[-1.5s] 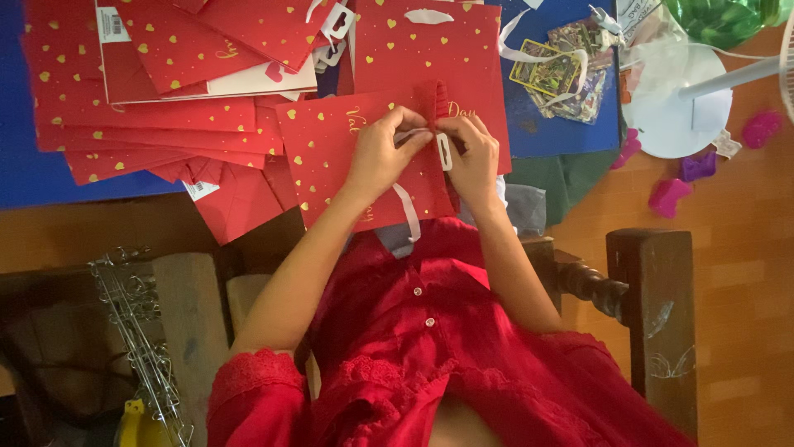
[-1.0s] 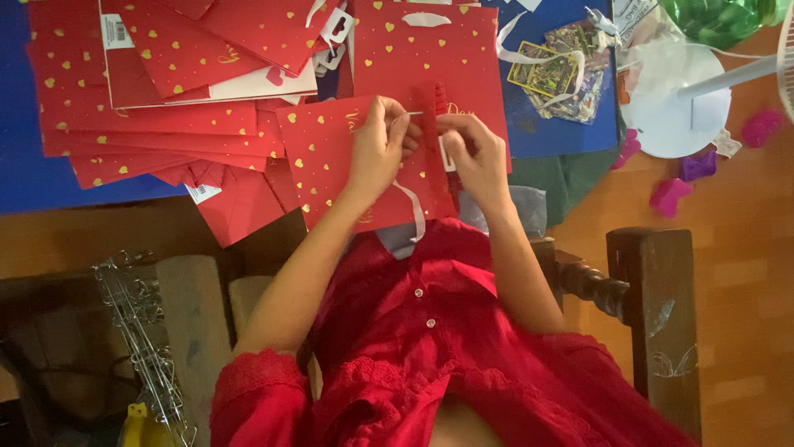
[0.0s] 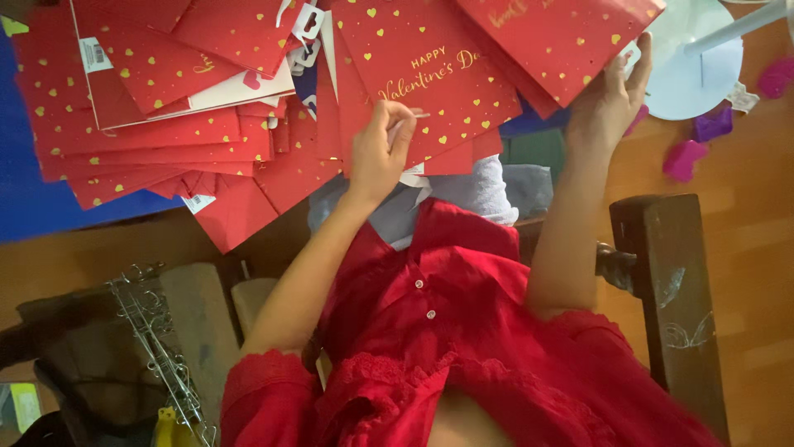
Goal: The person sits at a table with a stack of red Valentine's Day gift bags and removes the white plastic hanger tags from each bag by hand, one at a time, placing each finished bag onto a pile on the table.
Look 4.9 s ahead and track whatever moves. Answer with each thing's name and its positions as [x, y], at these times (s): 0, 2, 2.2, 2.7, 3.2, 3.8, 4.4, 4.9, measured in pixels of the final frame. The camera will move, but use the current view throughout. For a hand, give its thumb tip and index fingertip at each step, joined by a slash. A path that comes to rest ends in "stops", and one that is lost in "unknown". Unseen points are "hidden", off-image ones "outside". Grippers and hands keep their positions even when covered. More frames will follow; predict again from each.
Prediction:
red Valentine's gift bag with gold hearts: [424, 75] [424, 75] [424, 75] [424, 75] [422, 77] [377, 115] [379, 116] [368, 114]
white ribbon handle: [411, 178] [389, 161] [384, 149] [494, 94] [546, 80] [532, 54] stops
white ribbon handle: outside outside outside outside outside [398, 51] [389, 44] [397, 55]
left hand: [411, 118]/[405, 115] [399, 92]/[392, 90] [397, 73]/[389, 75] [489, 85]/[467, 36] [471, 134]/[462, 79] [374, 210]/[372, 131] [449, 88]/[396, 21] [450, 133]/[445, 56]
right hand: [630, 38]/[662, 8] [420, 20]/[401, 12] [419, 73]/[398, 61] [510, 29]/[505, 48] outside [452, 60]/[452, 34] [474, 49]/[490, 18] [416, 59]/[425, 18]

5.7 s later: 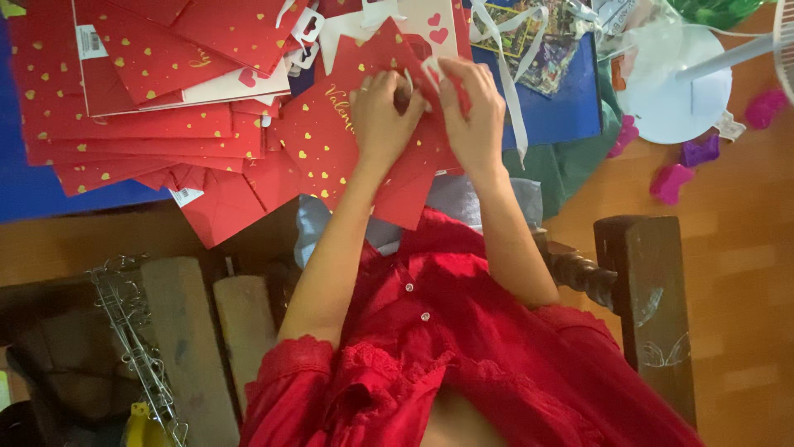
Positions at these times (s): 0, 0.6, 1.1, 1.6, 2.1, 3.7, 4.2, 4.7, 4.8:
red Valentine's gift bag with gold hearts: [366, 118] [357, 142] [364, 142] [365, 143] [364, 144] [397, 120] [402, 138] [398, 129] [396, 124]
white ribbon handle: [408, 82] [397, 123] [429, 124] [433, 130] [424, 146] [415, 121] [427, 148] [424, 139] [419, 131]
left hand: [425, 85]/[407, 93] [398, 121]/[390, 127] [433, 108]/[418, 114] [431, 105]/[422, 110] [420, 123]/[410, 127] [401, 139]/[400, 143] [419, 180]/[416, 179] [412, 168]/[411, 168] [408, 157]/[409, 157]
right hand: [446, 78]/[444, 61] [426, 89]/[399, 80] [435, 115]/[439, 86] [465, 111]/[456, 94] [444, 124]/[436, 100] unknown

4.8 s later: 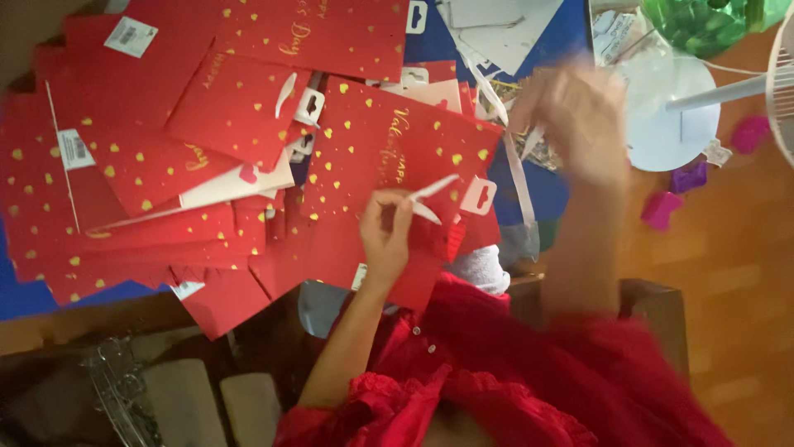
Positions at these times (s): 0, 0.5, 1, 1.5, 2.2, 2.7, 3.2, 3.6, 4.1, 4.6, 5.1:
red Valentine's gift bag with gold hearts: [397, 184] [385, 189] [363, 203] [372, 207] [367, 193] [364, 190] stops
white ribbon handle: [423, 199] [460, 193] [408, 214] [379, 211] [408, 199] [400, 179] [402, 178] [410, 189] [410, 191] [412, 193] [404, 199]
left hand: [407, 203]/[408, 201] [448, 207]/[448, 206] [435, 213]/[419, 213] [374, 228]/[362, 227] [430, 191]/[425, 181] [417, 183]/[405, 164] [414, 174]/[409, 174] [431, 180]/[423, 176] [430, 179]/[420, 175] [429, 178]/[420, 170] [423, 179]/[413, 177]
right hand: [541, 80]/[515, 107] [462, 181]/[478, 137] [414, 194]/[419, 170] [430, 185]/[425, 188] [447, 178]/[444, 176] [445, 177]/[442, 179] [444, 176]/[440, 177] [445, 175]/[443, 175] [444, 175]/[442, 174] [440, 176]/[440, 166] [440, 176]/[436, 173]

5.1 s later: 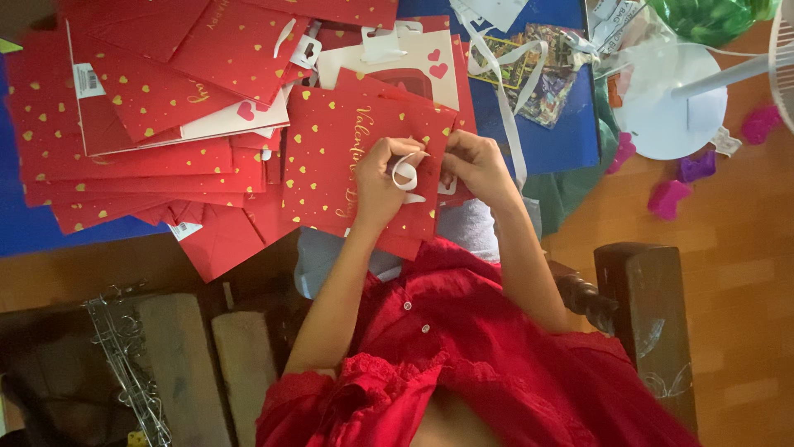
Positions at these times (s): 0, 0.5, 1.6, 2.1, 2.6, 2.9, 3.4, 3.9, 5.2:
red Valentine's gift bag with gold hearts: [366, 163] [367, 163] [361, 166] [360, 163] [360, 157] [359, 155] [357, 152] [356, 154] [358, 147]
white ribbon handle: [404, 175] [404, 176] [337, 120] [338, 115] [331, 102] [331, 100] [332, 105] [339, 135] [406, 167]
left hand: [423, 156]/[414, 154] [419, 156]/[412, 158] [433, 209]/[413, 190] [401, 182]/[397, 166] [407, 166]/[403, 155] stops
right hand: [442, 157]/[437, 154] [443, 155]/[440, 152] [439, 162]/[439, 161] [415, 204]/[413, 184] [420, 185]/[417, 167] [419, 186]/[415, 170] [426, 180]/[421, 165] [430, 174]/[428, 161] [433, 172]/[433, 160]

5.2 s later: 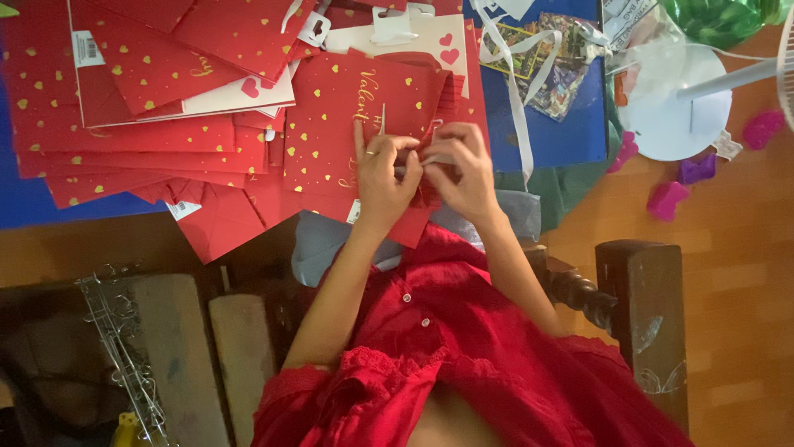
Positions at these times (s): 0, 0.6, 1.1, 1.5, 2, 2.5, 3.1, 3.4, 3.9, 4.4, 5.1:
white ribbon handle: [409, 156] [428, 158] [442, 149] [447, 160] [451, 159] [453, 162] [451, 159] [454, 162] [455, 161] stops
left hand: [414, 152]/[412, 145] [415, 151]/[413, 143] [418, 151]/[416, 146] [425, 158]/[420, 156] [419, 171]/[425, 149] [417, 168]/[425, 158] [419, 171]/[419, 164] [421, 170]/[422, 164] [423, 162]/[426, 149] [425, 164]/[421, 153] [437, 165]/[427, 150]

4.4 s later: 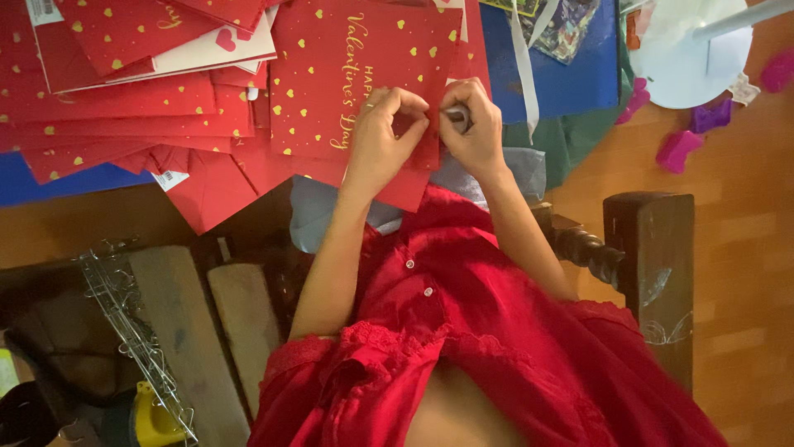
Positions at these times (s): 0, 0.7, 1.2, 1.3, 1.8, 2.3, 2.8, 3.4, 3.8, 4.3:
red Valentine's gift bag with gold hearts: [357, 84] [357, 81] [359, 82] [357, 82] [357, 82] [358, 87] [360, 81] [354, 82] [380, 96] [385, 84]
white ribbon handle: [457, 117] [461, 114] [462, 118] [461, 118] [459, 118] [470, 126] [501, 59] stops
left hand: [424, 121]/[419, 109] [436, 121]/[425, 106] [437, 114]/[435, 106] [433, 114]/[430, 113] [433, 98]/[424, 110] [423, 123]/[410, 95] [413, 116]/[402, 92] [394, 116]/[384, 94] [402, 155]/[391, 136] [415, 120]/[416, 111]
right hand: [442, 114]/[450, 105] [442, 105]/[450, 100] [445, 113]/[452, 104] [444, 114]/[451, 106] [441, 114]/[449, 107] [477, 88]/[485, 86] outside [493, 66]/[500, 27] [461, 128]/[462, 126] [465, 97]/[462, 93]

